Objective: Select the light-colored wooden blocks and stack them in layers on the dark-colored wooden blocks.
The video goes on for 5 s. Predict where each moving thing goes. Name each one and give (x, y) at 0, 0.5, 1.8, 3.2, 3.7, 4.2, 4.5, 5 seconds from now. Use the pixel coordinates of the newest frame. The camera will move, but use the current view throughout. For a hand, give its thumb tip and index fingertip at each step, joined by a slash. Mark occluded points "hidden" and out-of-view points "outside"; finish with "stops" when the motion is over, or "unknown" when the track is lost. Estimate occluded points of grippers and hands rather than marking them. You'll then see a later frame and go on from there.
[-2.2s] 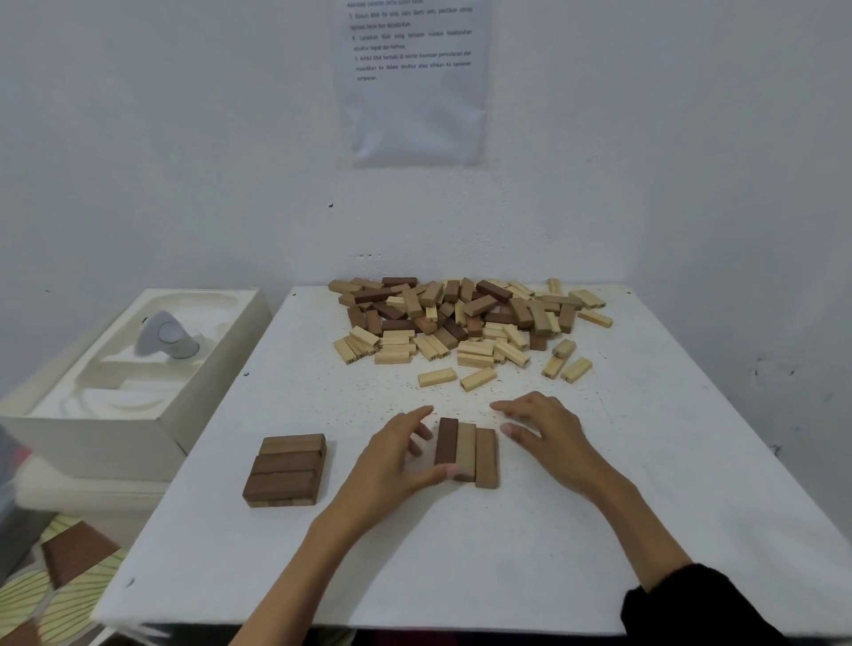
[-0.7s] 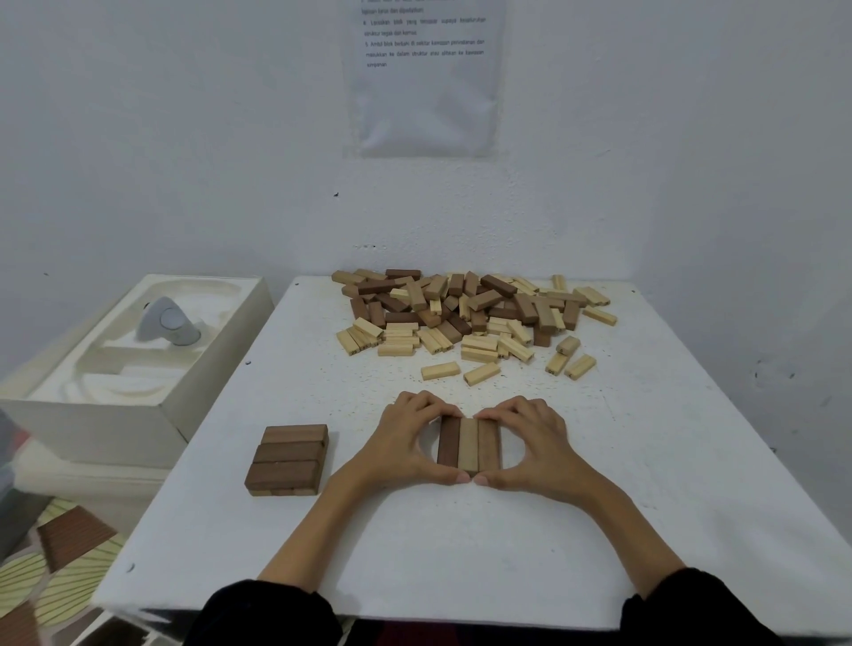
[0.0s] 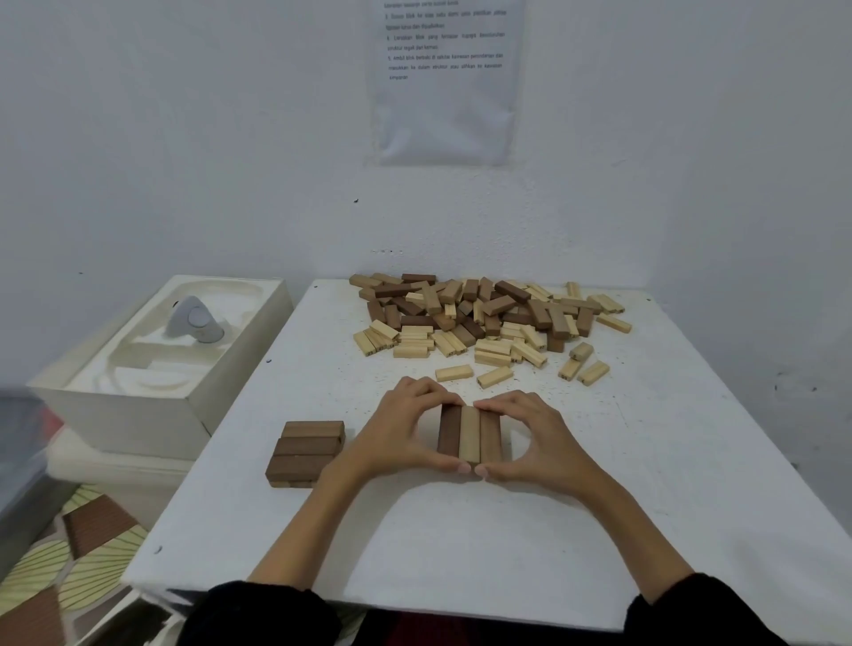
row of three dark, pale and tan wooden blocks: (470, 434) (336, 428) (300, 442) stops
left hand: (472, 467)/(468, 401) (337, 463)/(341, 394) (297, 472)/(310, 409) (288, 477)/(300, 414) (289, 443)/(300, 396) (457, 419)/(459, 388) (492, 424)/(478, 380) (492, 422)/(481, 381)
right hand: (472, 468)/(469, 399) (341, 459)/(340, 394) (297, 473)/(309, 405) (309, 476)/(323, 402) (321, 466)/(336, 393) (488, 407)/(491, 381) (532, 400)/(535, 379) (559, 347)/(554, 338)

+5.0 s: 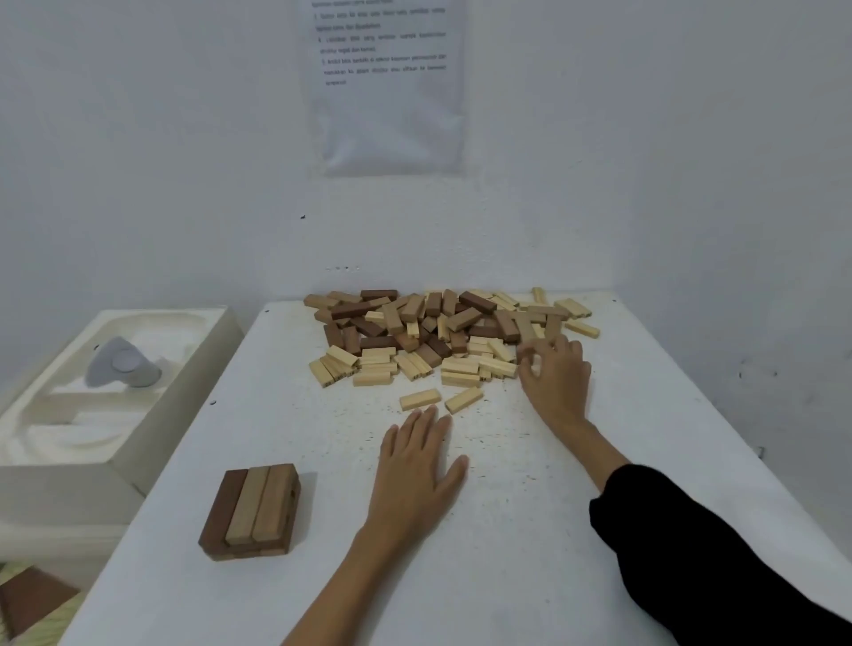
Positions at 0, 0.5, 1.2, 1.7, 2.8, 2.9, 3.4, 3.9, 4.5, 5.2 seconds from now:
light brown wooden block: (391, 318) (391, 318) (391, 318) (391, 318) (398, 314) (398, 315) (436, 360) (457, 453) (456, 458) (463, 450)
brown grained wooden block: (507, 325) (501, 327) (483, 327) (514, 444) (508, 439) (508, 440) (509, 441) (508, 449) (488, 457) (489, 453)
light brown wooden block: (526, 329) (519, 328) (503, 330) (532, 438) (528, 433) (528, 435) (530, 435) (526, 446) (521, 447) (516, 448)
left hand: (462, 455)/(448, 406) (461, 454)/(446, 408) (460, 453)/(445, 406) (462, 459)/(449, 410) (419, 343)/(425, 339) (424, 342)/(421, 342) (436, 368)/(431, 354) (465, 446)/(455, 413) (491, 497)/(472, 410) (497, 485)/(479, 405)
right hand: (528, 360)/(523, 351) (520, 332)/(520, 315) (483, 342)/(488, 318) (518, 458)/(516, 424) (518, 448)/(508, 425) (517, 449)/(508, 427) (516, 449)/(510, 427) (497, 472)/(506, 427) (514, 451)/(498, 418) (517, 499)/(497, 409)

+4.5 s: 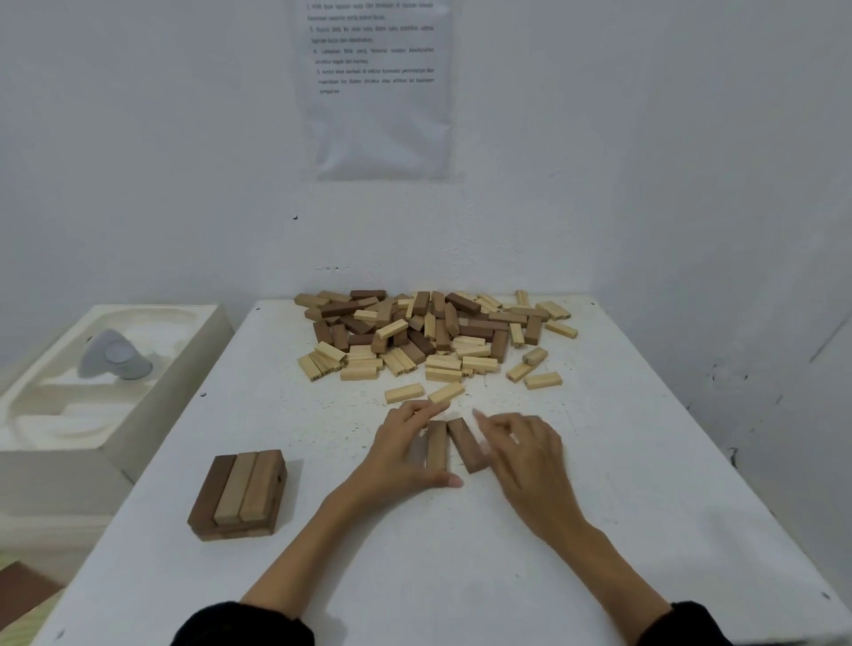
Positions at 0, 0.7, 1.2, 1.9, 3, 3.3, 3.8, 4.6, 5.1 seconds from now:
light brown wooden block: (437, 446) (444, 438) (448, 443) (448, 439) (443, 432) (439, 434) (426, 433) stops
brown grained wooden block: (467, 445) (468, 442) (468, 443) (468, 441) (456, 446) (449, 450) (436, 449) stops
light brown wooden block: (498, 436) (494, 437) (488, 440) (488, 443) (464, 467) (457, 467) (439, 471) stops
left hand: (469, 482)/(453, 402) (475, 471)/(460, 398) (473, 481)/(461, 397) (476, 444)/(465, 405) (456, 500)/(467, 474) (430, 487)/(449, 471) (424, 443)/(411, 398) (435, 496)/(410, 399) (434, 491)/(413, 398)
right hand: (491, 439)/(477, 409) (493, 483)/(477, 402) (481, 478)/(473, 399) (527, 400)/(501, 374) (497, 428)/(463, 411) (489, 456)/(463, 419) (485, 455)/(473, 413) (445, 491)/(446, 400) (444, 491)/(444, 412)

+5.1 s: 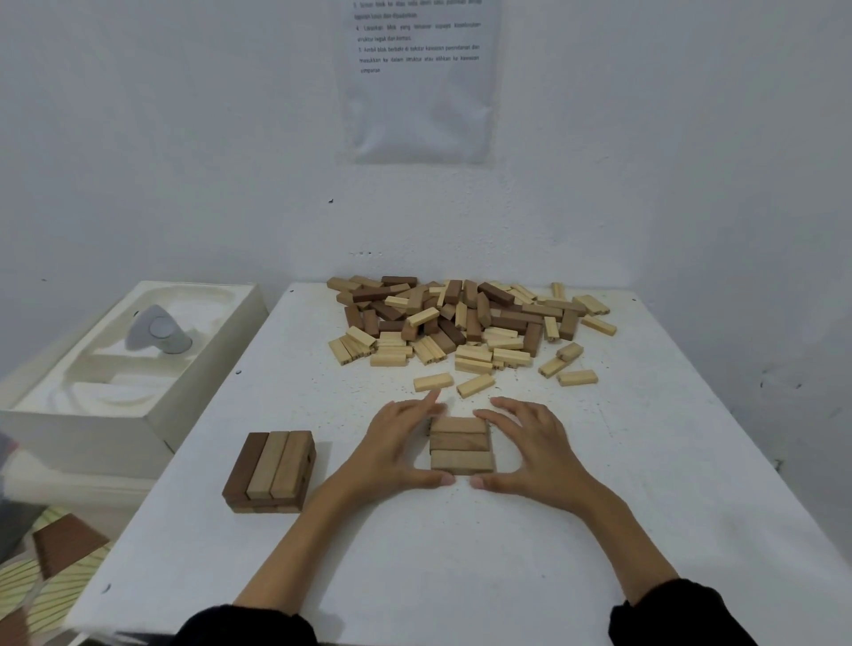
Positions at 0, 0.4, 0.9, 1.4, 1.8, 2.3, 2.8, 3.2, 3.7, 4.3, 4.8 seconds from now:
light brown wooden block: (459, 425) (460, 423) (461, 423) (461, 427) (460, 428) (382, 401) (267, 429) (259, 432) stops
brown grained wooden block: (461, 441) (461, 441) (462, 440) (462, 445) (462, 445) (382, 420) (262, 448) stops
light brown wooden block: (462, 461) (463, 462) (463, 461) (462, 464) (463, 465) (380, 447) (257, 470) (247, 475) (255, 477) (256, 475) (246, 477)
left hand: (461, 483)/(442, 387) (467, 490)/(424, 403) (467, 494)/(423, 391) (449, 479)/(445, 416) (451, 481)/(447, 417) (359, 470)/(365, 386) (230, 496)/(257, 411) (229, 494)/(248, 415) (236, 495)/(256, 421) (241, 491)/(259, 424) (171, 419)/(234, 399)
right hand: (472, 485)/(473, 404) (471, 505)/(491, 411) (479, 498)/(491, 401) (473, 481)/(470, 414) (477, 486)/(474, 422) (397, 468)/(403, 390) (276, 491)/(298, 412) (262, 494)/(288, 416) (270, 499)/(295, 418) (272, 493)/(298, 414) (322, 422)/(335, 401)

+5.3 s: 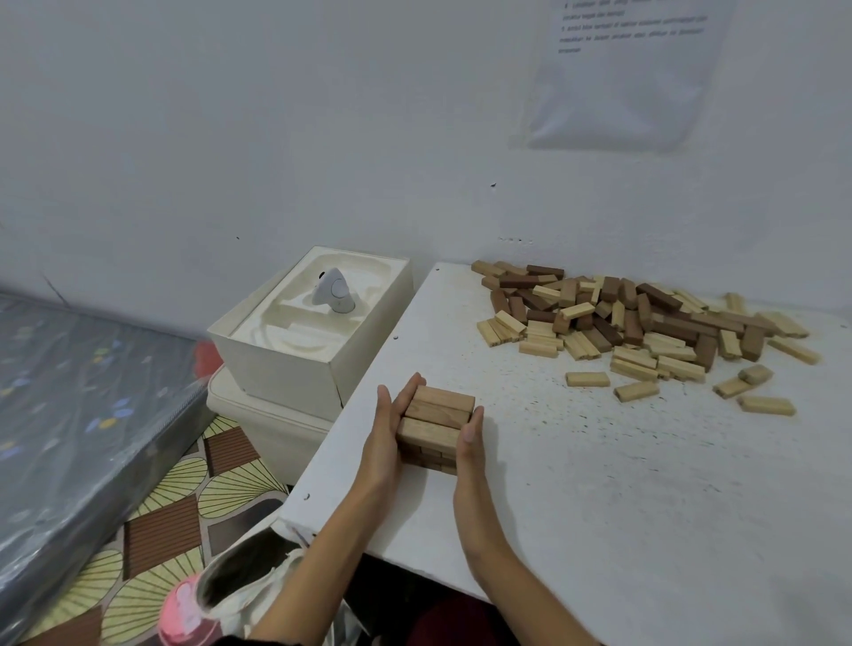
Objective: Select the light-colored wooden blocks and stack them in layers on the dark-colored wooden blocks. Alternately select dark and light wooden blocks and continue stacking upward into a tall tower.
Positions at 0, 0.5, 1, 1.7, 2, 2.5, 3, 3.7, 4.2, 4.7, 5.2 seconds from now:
left hand: (385, 387)/(428, 378) (397, 374)/(411, 361) (425, 450)/(417, 373) (415, 404)/(409, 367) (400, 396)/(415, 371) (402, 388)/(416, 374) (400, 399)/(418, 378) (471, 377)/(479, 356) (614, 458)/(625, 436) (612, 350)/(622, 341) (612, 334)/(599, 332)
right hand: (466, 428)/(481, 398) (451, 410)/(478, 375) (440, 464)/(457, 388) (442, 442)/(487, 366) (458, 439)/(476, 387) (453, 441)/(474, 389) (444, 444)/(477, 387) (522, 414)/(536, 366) (690, 476)/(678, 456) (681, 449)/(671, 431) (672, 388)/(666, 369)

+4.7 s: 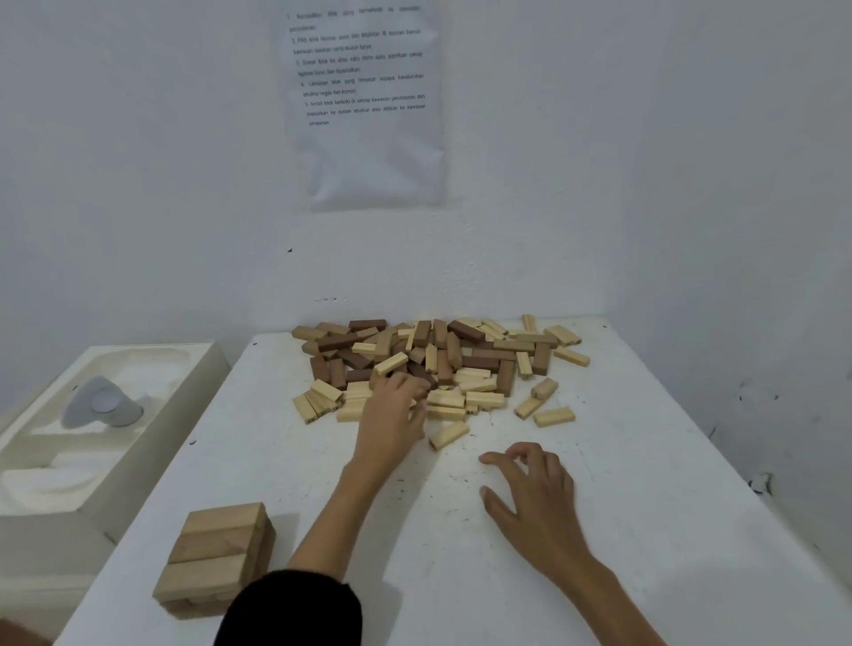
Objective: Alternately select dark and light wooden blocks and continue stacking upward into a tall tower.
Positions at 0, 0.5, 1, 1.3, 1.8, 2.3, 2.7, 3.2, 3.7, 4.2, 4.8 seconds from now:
dark brown wooden block: hidden hidden hidden hidden (413, 373) (410, 377) (414, 370) (409, 413) (400, 522) (410, 538) (416, 539)
medium brown wooden block: (506, 377) (506, 377) (506, 377) (506, 377) (506, 377) (459, 347) (471, 347) (480, 426) (469, 485) (475, 494) (464, 512)
tan wooden block: hidden hidden hidden hidden hidden hidden hidden hidden (361, 543) (384, 547) (393, 538)
left hand: (420, 399)/(429, 388) (422, 381)/(415, 380) (418, 384)/(425, 357) (420, 389)/(431, 366) (414, 389)/(415, 383) (415, 386)/(407, 360) (417, 379)/(415, 362) (409, 427)/(411, 409) (393, 537)/(398, 509) (437, 558)/(418, 510) (396, 579)/(400, 488)
right hand: (485, 488)/(481, 468) (478, 422)/(474, 404) (484, 427)/(473, 403) (485, 425)/(474, 401) (489, 412)/(476, 394) (457, 357)/(447, 349) (473, 364)/(467, 348) (484, 451)/(479, 433) (470, 515)/(464, 498) (472, 505)/(470, 488) (462, 553)/(451, 501)

